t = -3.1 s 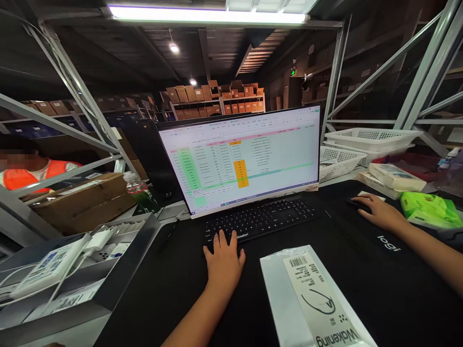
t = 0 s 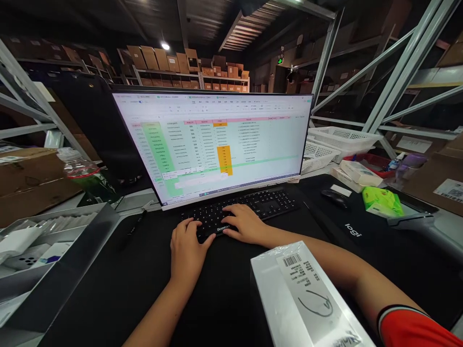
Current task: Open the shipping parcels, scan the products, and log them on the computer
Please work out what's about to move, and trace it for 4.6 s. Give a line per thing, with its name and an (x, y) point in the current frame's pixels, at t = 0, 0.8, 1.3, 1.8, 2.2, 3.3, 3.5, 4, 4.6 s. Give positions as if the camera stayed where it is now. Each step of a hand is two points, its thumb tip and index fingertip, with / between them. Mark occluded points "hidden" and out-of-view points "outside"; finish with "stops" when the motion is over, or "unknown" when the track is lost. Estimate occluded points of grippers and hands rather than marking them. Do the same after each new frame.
right hand: (224, 233)/(222, 223) (228, 219)/(223, 207) (232, 224)/(227, 205) (289, 204)/(284, 197) (325, 204)/(324, 192) (329, 200)/(325, 192) (329, 200)/(326, 191) (331, 198)/(331, 189) (329, 199)/(326, 189)

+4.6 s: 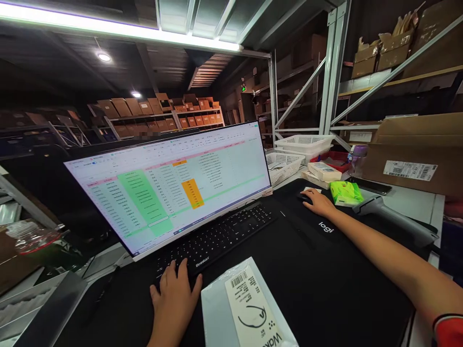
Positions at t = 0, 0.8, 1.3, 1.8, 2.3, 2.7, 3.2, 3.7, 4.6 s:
left hand: (192, 276)/(183, 261) (193, 276)/(185, 262) (193, 278)/(185, 263) (193, 279)/(186, 263) (195, 277)/(186, 262) (192, 286)/(187, 263) (192, 279)/(187, 263) stops

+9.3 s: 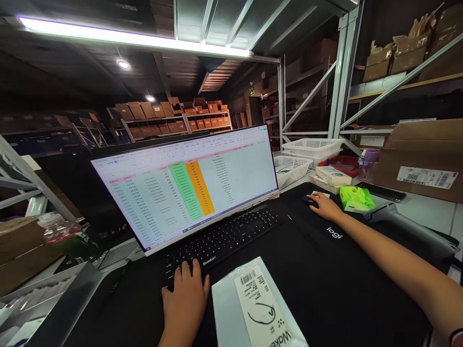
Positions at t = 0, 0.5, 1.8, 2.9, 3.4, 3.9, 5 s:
left hand: (198, 285)/(194, 261) (197, 284)/(195, 262) (201, 276)/(195, 261) (199, 283)/(195, 261) (199, 284)/(195, 261) (199, 284)/(195, 261) (195, 284)/(195, 261)

